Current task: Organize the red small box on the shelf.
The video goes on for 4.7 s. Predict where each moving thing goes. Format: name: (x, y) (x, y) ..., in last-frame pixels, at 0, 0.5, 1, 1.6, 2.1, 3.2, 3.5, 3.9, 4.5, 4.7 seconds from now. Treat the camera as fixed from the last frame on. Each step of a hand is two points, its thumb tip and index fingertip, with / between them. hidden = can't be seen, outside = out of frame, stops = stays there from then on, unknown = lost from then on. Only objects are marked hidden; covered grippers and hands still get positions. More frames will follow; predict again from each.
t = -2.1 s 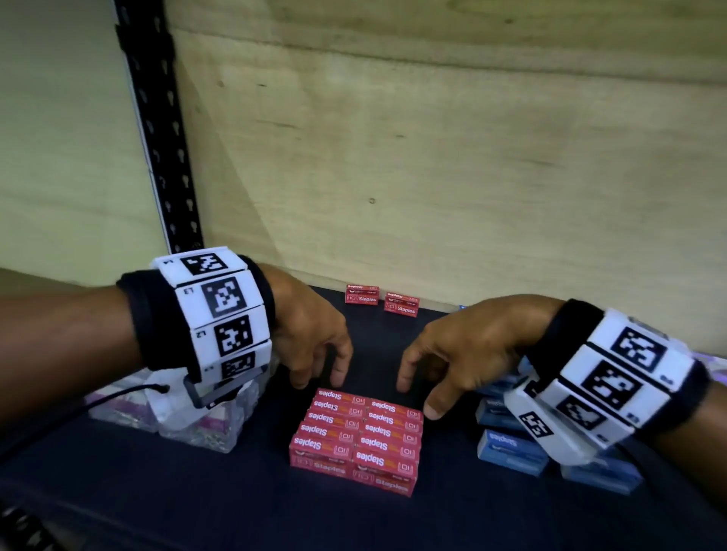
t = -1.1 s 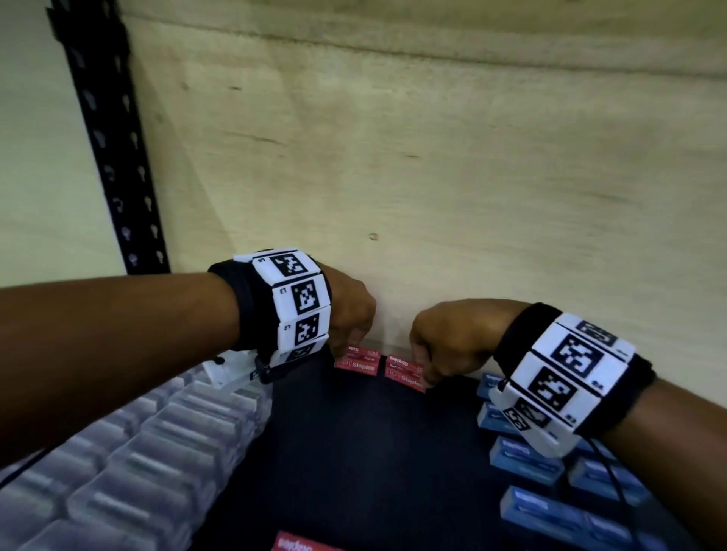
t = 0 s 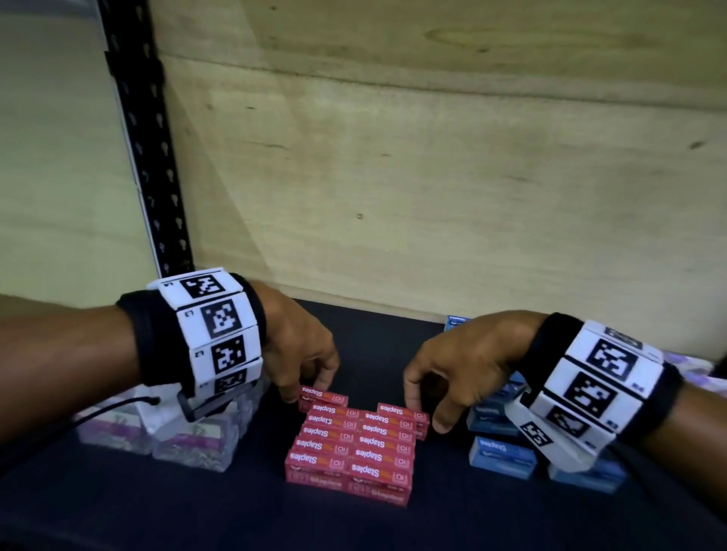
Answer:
red staples box: (324, 400) (338, 403) stops
red staples box: (403, 417) (387, 411) (393, 412) stops
blue staples box: (502, 457) (502, 457) (502, 457) (502, 457) (496, 463) (524, 513) (521, 514) (521, 516) (524, 518) (526, 521)
blue staples box: (587, 475) (587, 475) (587, 475) (587, 475) (594, 489) (610, 549) stops
left hand: (296, 400)/(319, 394) (314, 409)/(344, 403) (300, 388)/(347, 387) (498, 450)/(486, 418) (495, 465)/(494, 449) (522, 529)/(530, 503) (513, 530)/(522, 498) (513, 527)/(522, 495) (511, 530)/(514, 500) (513, 531)/(516, 501)
right hand: (433, 434)/(409, 416) (414, 431)/(388, 418) (423, 420)/(388, 404) (606, 467)/(582, 435) (617, 502)/(619, 486) outside outside outside outside/(620, 547) outside/(618, 548)

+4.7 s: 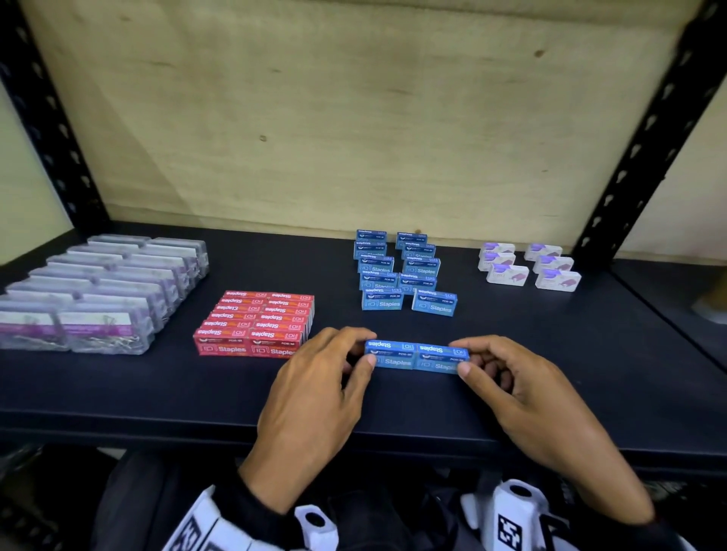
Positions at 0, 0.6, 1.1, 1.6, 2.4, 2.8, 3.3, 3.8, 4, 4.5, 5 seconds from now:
blue staples box: (383, 300) (383, 300) (383, 300) (383, 300) (377, 332) (373, 340) (379, 342) (391, 339) stops
blue staples box: (435, 302) (435, 302) (435, 302) (435, 301) (447, 334) (454, 344) (452, 345) (440, 343) stops
left hand: (375, 357)/(380, 340) (394, 358)/(385, 318) (404, 280)/(391, 264) (376, 298)/(372, 285) (367, 334)/(367, 323) (349, 339)/(372, 333) (358, 336)/(381, 339) (374, 335)/(391, 339) (374, 336)/(390, 336) (374, 269)/(373, 253) (372, 278)/(362, 281)
right hand: (460, 370)/(450, 359) (470, 381)/(460, 348) (469, 303)/(458, 285) (454, 309)/(452, 292) (465, 330)/(460, 327) (473, 348)/(464, 340) (471, 344)/(458, 344) (457, 344)/(443, 343) (457, 344)/(444, 342) (443, 283)/(445, 275) (435, 295)/(441, 293)

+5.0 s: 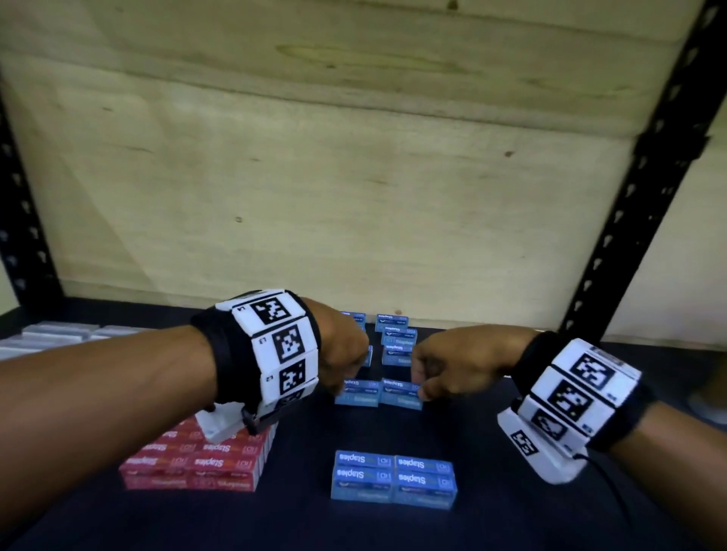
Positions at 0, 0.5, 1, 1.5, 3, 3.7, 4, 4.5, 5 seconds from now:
blue staples box: (358, 393) (348, 447) (347, 451) (362, 449) stops
blue staples box: (401, 394) (432, 451) (436, 458) (426, 454) stops
blue staples box: (367, 356) (367, 356) (367, 356) (367, 356) (354, 351) (353, 359) (350, 400) (335, 438) (344, 440)
blue staples box: (398, 356) (398, 356) (398, 356) (398, 356) (401, 353) (395, 363) (410, 402) (437, 444) (436, 445)
left hand: (347, 377)/(335, 380) (334, 442)/(340, 428) (325, 446)/(347, 441) (342, 452)/(369, 447) (347, 350)/(351, 335) (351, 352)/(351, 342) (348, 395)/(345, 386) (316, 438)/(338, 422) (320, 440)/(349, 433)
right hand: (417, 396)/(423, 391) (449, 453)/(445, 444) (461, 460)/(441, 455) (444, 456)/(424, 454) (419, 355)/(414, 345) (410, 368)/(412, 362) (428, 402)/(423, 396) (457, 451)/(450, 440) (459, 446)/(439, 443)

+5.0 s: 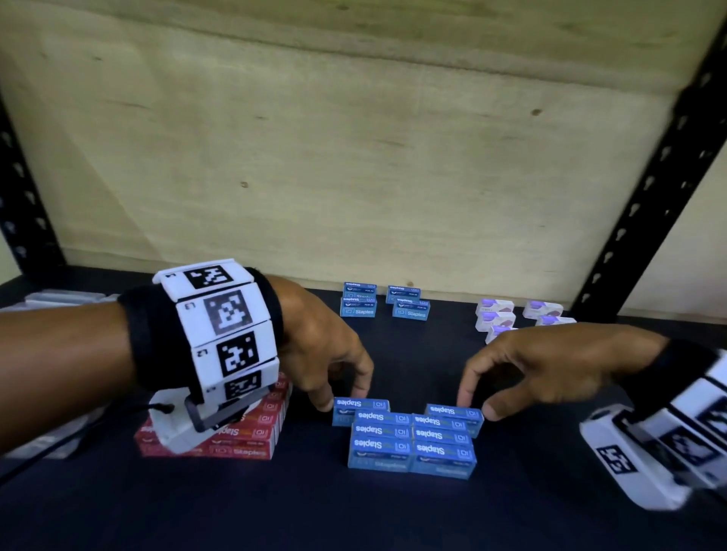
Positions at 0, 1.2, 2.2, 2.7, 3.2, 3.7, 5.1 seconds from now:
blue staples box: (360, 410) (382, 406) stops
blue staples box: (454, 416) (437, 411) stops
blue staples box: (358, 308) (358, 308) (362, 305) (366, 338) (361, 397) (363, 399) (381, 396)
blue staples box: (410, 309) (410, 309) (411, 309) (417, 331) (443, 398) (449, 404) (435, 400)
left hand: (336, 410)/(365, 404) (346, 408)/(384, 399) (353, 300)/(351, 295) (361, 335)/(352, 329) (352, 401)/(351, 389) (340, 400)/(368, 392) (349, 292)/(350, 268)
right hand: (478, 417)/(457, 414) (465, 413)/(442, 410) (424, 313)/(429, 305) (427, 338)/(432, 327) (459, 413)/(456, 397) (472, 409)/(451, 404) (426, 295)/(422, 279)

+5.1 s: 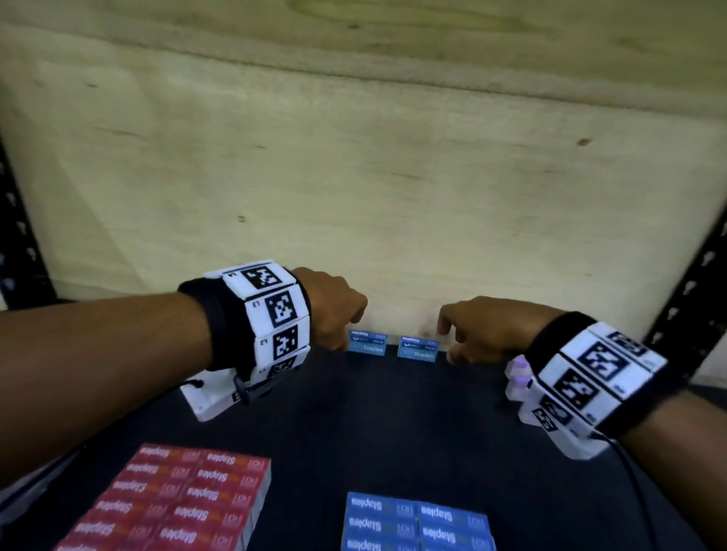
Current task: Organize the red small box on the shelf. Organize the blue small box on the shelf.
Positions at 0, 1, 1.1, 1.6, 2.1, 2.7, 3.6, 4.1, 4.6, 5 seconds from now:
blue staples box: (367, 343) (369, 399) (366, 413) (355, 492) (369, 493) (380, 490) stops
blue staples box: (417, 349) (424, 393) (425, 412) (461, 499) (452, 504) stops
small white and purple box: (550, 412) (550, 412) (550, 412) (550, 412) (550, 412) (550, 412) (550, 412) (550, 412) (557, 423) (595, 523)
small white and purple box: hidden hidden hidden hidden hidden hidden hidden (619, 428) (622, 438) (671, 536)
left hand: (352, 347)/(356, 316) (358, 398)/(353, 383) (356, 415)/(351, 399) (339, 497)/(345, 471) (345, 488)/(373, 476) (357, 490)/(382, 478) (366, 448)/(387, 436) (548, 420)/(542, 393) (545, 423)/(528, 407) (590, 533)/(570, 497)
right hand: (445, 355)/(440, 331) (445, 403)/(444, 391) (446, 418)/(442, 406) (489, 519)/(477, 498) (484, 520)/(453, 507) (479, 521)/(448, 504) (523, 519)/(487, 485) (644, 436)/(631, 408) (644, 448)/(641, 441) outside/(685, 534)

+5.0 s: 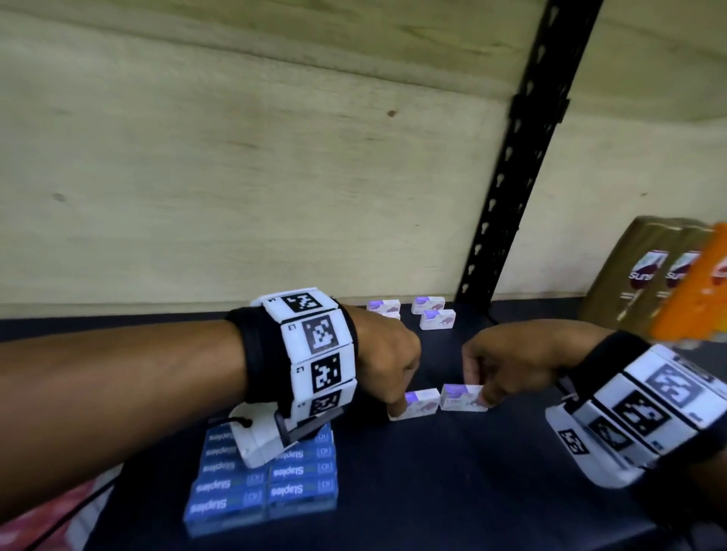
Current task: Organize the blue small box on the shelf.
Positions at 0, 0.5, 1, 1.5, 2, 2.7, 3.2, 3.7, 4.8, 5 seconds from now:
small white and purple box: (416, 403) (434, 456) (442, 457) stops
small white and purple box: (463, 398) (490, 447) (494, 454) (493, 452) (498, 455) stops
small white and purple box: (382, 321) (382, 321) (382, 321) (382, 321) (385, 321) (388, 321) (403, 370) (412, 435) (435, 442) (436, 442)
small white and purple box: (437, 319) (437, 319) (437, 319) (437, 319) (437, 319) (438, 319) (454, 358) (494, 422) (492, 435) (492, 435)
left hand: (406, 408)/(398, 389) (422, 455)/(414, 434) (435, 463)/(422, 438) (435, 464)/(422, 439) (421, 412)/(406, 390) (378, 314)/(378, 305) (394, 376)/(381, 357) (396, 443)/(396, 414) (417, 448)/(428, 433) (422, 446)/(432, 431)
right hand: (478, 403)/(471, 394) (509, 461)/(499, 442) (509, 469)/(496, 447) (507, 464)/(498, 445) (471, 393)/(466, 378) (454, 322)/(448, 312) (478, 369)/(475, 359) (525, 432)/(508, 416) (519, 447)/(474, 437) (516, 445)/(473, 439)

